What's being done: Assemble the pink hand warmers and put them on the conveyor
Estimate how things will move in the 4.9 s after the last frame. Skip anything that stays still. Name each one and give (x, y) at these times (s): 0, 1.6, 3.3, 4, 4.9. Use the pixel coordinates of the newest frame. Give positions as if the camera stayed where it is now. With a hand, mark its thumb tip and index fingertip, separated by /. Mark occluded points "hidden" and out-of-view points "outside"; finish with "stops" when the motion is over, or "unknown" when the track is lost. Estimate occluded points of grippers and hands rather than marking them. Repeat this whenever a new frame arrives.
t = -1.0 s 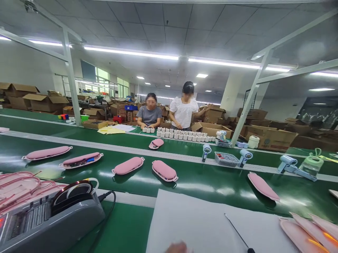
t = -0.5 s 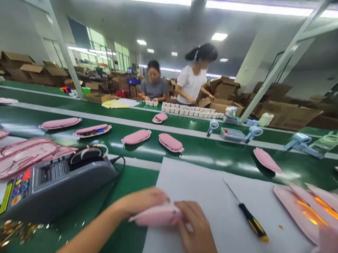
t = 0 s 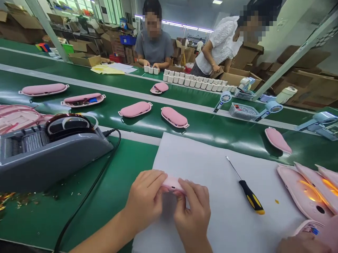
pink hand warmer: (171, 186) (214, 125) stops
pink hand warmer: (135, 110) (136, 107) hidden (138, 160) (150, 176)
left hand: (163, 184)/(169, 178) (138, 144)/(142, 147) (144, 153)/(149, 152) (132, 138)/(152, 143) (150, 150)/(166, 159)
right hand: (185, 190)/(182, 182) (139, 108)/(147, 106) unknown

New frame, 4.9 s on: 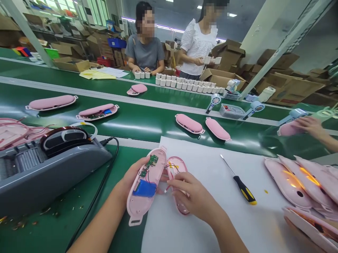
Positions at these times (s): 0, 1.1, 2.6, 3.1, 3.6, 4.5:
pink hand warmer: (156, 184) (159, 186) hidden hidden (163, 185) (168, 184)
left hand: (152, 158)/(167, 164) (157, 168)/(170, 165) unknown
right hand: (178, 188)/(167, 185) (167, 170)/(161, 175) unknown

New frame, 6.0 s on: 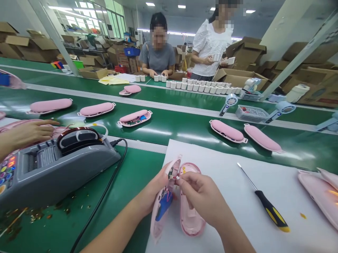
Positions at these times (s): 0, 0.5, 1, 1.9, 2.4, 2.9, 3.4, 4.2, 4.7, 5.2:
pink hand warmer: (176, 199) (181, 203) (179, 196) (180, 189) (178, 187) (174, 190) (173, 187) (172, 190) (173, 187) (179, 189)
left hand: (168, 173)/(177, 162) (177, 205)/(181, 166) (179, 179)/(176, 158) (178, 177)/(170, 155) (172, 178)/(169, 157) (165, 188)/(171, 159) (162, 180)/(164, 157) (167, 188)/(168, 158) (165, 178)/(166, 156) (166, 173)/(171, 155)
right hand: (179, 178)/(178, 192) (186, 189)/(188, 199) (201, 177)/(197, 161) (194, 187)/(193, 174) (189, 183)/(190, 176) (186, 179)/(188, 173) (183, 180)/(183, 172) (181, 178)/(183, 173) (177, 182)/(180, 163) (190, 196)/(193, 166)

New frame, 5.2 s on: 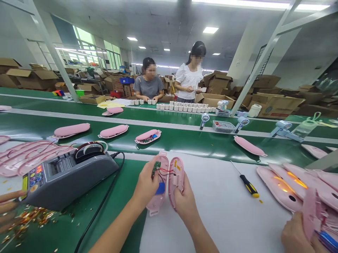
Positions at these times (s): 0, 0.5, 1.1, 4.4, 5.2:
pink hand warmer: (166, 183) (168, 184) (168, 181) (158, 211) (149, 221)
left hand: (156, 171)/(160, 159) (159, 173)/(164, 169) (159, 179)/(165, 175) (132, 178)/(164, 182) unknown
right hand: (174, 185)/(176, 166) (170, 192)/(174, 169) (165, 190)/(174, 175) (158, 172)/(155, 167) unknown

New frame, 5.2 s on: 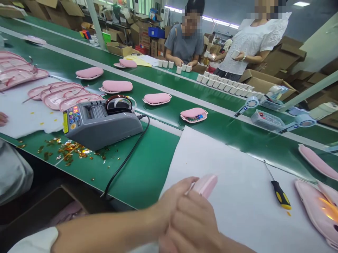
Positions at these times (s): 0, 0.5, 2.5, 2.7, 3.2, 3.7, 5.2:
pink hand warmer: (169, 188) (164, 191) (252, 131) stops
pink hand warmer: (157, 99) (157, 99) (183, 103) (208, 118) (206, 170) (196, 175) (201, 173)

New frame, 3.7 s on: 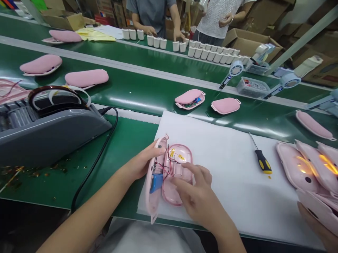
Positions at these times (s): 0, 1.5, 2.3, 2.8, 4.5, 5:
pink hand warmer: (166, 176) (167, 177) (170, 179) (172, 181) stops
left hand: (167, 151)/(171, 143) (162, 153)/(171, 138) (165, 154)/(171, 140) (166, 159)/(173, 142) (169, 157)/(173, 141) (172, 152)/(173, 140)
right hand: (183, 185)/(172, 178) (168, 158)/(169, 169) (181, 157)/(177, 164) (173, 154)/(180, 166) (177, 165)/(176, 173) (174, 159)/(175, 171)

